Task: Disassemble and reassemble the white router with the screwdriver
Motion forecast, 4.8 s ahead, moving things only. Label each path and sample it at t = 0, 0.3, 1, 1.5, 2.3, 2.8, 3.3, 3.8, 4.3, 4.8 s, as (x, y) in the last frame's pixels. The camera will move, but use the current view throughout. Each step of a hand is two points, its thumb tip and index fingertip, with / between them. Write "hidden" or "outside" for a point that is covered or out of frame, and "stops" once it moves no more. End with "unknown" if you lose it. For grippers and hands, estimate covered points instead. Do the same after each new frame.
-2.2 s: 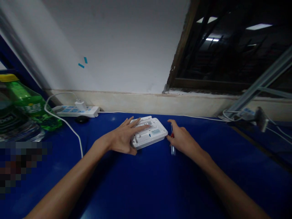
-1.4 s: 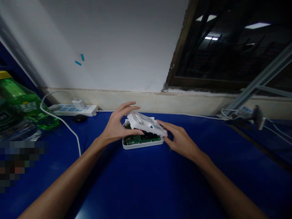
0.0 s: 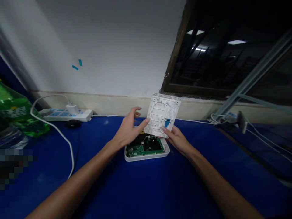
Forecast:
white router cover: (162, 116) (146, 119) (143, 118) (142, 123) (141, 124) (142, 123) (142, 123) (141, 123) (141, 122) (138, 121)
blue fiber connector with thin cable: (167, 125) (158, 126) (154, 122) (153, 123) (152, 124) (153, 122) (153, 122) (152, 121) (152, 122) (150, 124)
left hand: (149, 120)/(142, 110) (148, 107)/(146, 101) (136, 105)/(143, 98) (136, 108)/(140, 105) (142, 108)/(140, 107) (141, 107)/(140, 106) (142, 107)/(139, 106) (141, 106)/(138, 105) (141, 106)/(138, 104) (139, 104)/(136, 101)
right hand: (162, 127)/(157, 122) (155, 130)/(151, 123) (154, 125)/(155, 120) (153, 125)/(152, 121) (152, 126)/(153, 126) (152, 125)/(153, 123) (151, 124)/(152, 123) (152, 123)/(150, 120) (152, 124)/(152, 124) (151, 125)/(152, 125)

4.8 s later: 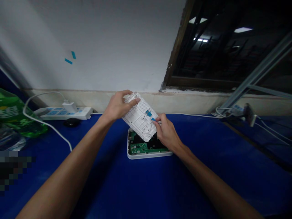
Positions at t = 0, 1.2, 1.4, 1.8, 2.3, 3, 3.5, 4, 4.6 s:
white router cover: (141, 117) (185, 127) (188, 127) (191, 127) stops
white router base shell: (149, 148) (155, 145) (155, 145) (153, 145) (146, 140) stops
red and clear screwdriver: hidden (177, 140) (177, 140) (177, 142) (175, 130) (172, 137) (179, 143) (181, 145) (174, 130)
blue fiber connector with thin cable: (153, 120) (169, 143) stops
left hand: (140, 99)/(136, 97) (174, 157)/(170, 129) (172, 159)/(169, 129) (142, 161)/(154, 129) (136, 153)/(146, 121) (135, 153)/(147, 123) (135, 152)/(147, 123) (131, 144)/(145, 125) (148, 131)/(151, 119)

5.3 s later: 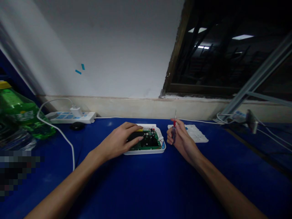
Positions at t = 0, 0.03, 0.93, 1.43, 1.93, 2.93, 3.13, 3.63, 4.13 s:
white router base shell: (145, 144) (145, 144) (145, 144) (142, 144) (142, 144) (146, 147) (146, 147) (146, 152) (147, 156)
green circuit board: (146, 140) (146, 140) (146, 140) (146, 140) (143, 140) (145, 141) (145, 141) (146, 139) (145, 134)
left hand: (142, 138)/(144, 129) (142, 139)/(144, 130) (139, 144)/(140, 131) (137, 157)/(137, 130) (139, 156)/(137, 129) (140, 159)/(138, 126) (140, 160)/(137, 126) (139, 152)/(136, 121) (134, 132)/(132, 128)
right hand: (175, 124)/(171, 121) (175, 124)/(171, 122) (172, 130)/(174, 133) (165, 138)/(166, 138) (151, 133)/(151, 133) (155, 133)/(155, 135) (156, 133)/(155, 134) (157, 132)/(161, 129) (160, 129)/(162, 121)

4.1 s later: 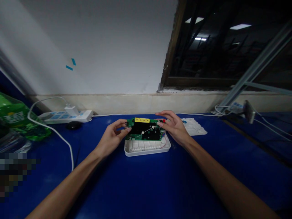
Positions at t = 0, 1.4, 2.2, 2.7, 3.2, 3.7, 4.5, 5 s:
white router base shell: (147, 145) (147, 145) (147, 145) (147, 145) (147, 145) (148, 139) (147, 146) (147, 146)
green circuit board: (144, 130) (147, 128) (144, 135) (144, 133) (143, 130) (147, 117) (143, 129) (139, 127)
left hand: (133, 128)/(131, 124) (126, 125)/(125, 113) (133, 129)/(126, 112) (135, 131)/(128, 111) (125, 118)/(128, 111) (139, 140)/(133, 120) (132, 125)/(132, 121) (129, 121)/(130, 117)
right hand: (160, 123)/(161, 115) (158, 134)/(152, 126) (162, 156)/(151, 120) (159, 144)/(153, 115) (158, 145)/(153, 119) (161, 125)/(160, 117) (161, 119)/(151, 131) (156, 134)/(160, 135)

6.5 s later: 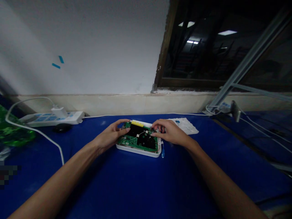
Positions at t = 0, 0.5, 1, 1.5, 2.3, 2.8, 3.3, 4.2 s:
left hand: (134, 129)/(131, 121) (131, 130)/(129, 121) (126, 126)/(124, 122) (126, 162)/(133, 127) (127, 153)/(132, 124) (128, 153)/(132, 124) (128, 152)/(132, 124) (130, 149)/(133, 127)

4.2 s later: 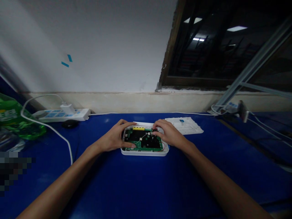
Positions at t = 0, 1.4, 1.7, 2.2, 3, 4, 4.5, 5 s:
white router cover: (185, 125) (185, 125) (182, 126) (183, 126) (146, 136) (133, 123) (132, 124) (129, 124)
blue fiber connector with thin cable: (169, 145) (169, 145) (169, 145) (169, 145) hidden (156, 135) (160, 115) (162, 115)
left hand: (135, 146)/(138, 124) (132, 135)/(138, 125) (135, 138)/(142, 127) (151, 156)/(156, 138) (135, 126)/(131, 113) (124, 121)/(118, 107) (124, 120)/(118, 106) (119, 117)/(114, 104)
right hand: (154, 132)/(154, 131) (162, 127)/(166, 130) (176, 120)/(178, 119) (184, 125)/(183, 124) (156, 125)/(154, 122) (158, 130)/(156, 129) (157, 122)/(157, 116) (158, 119)/(163, 118)

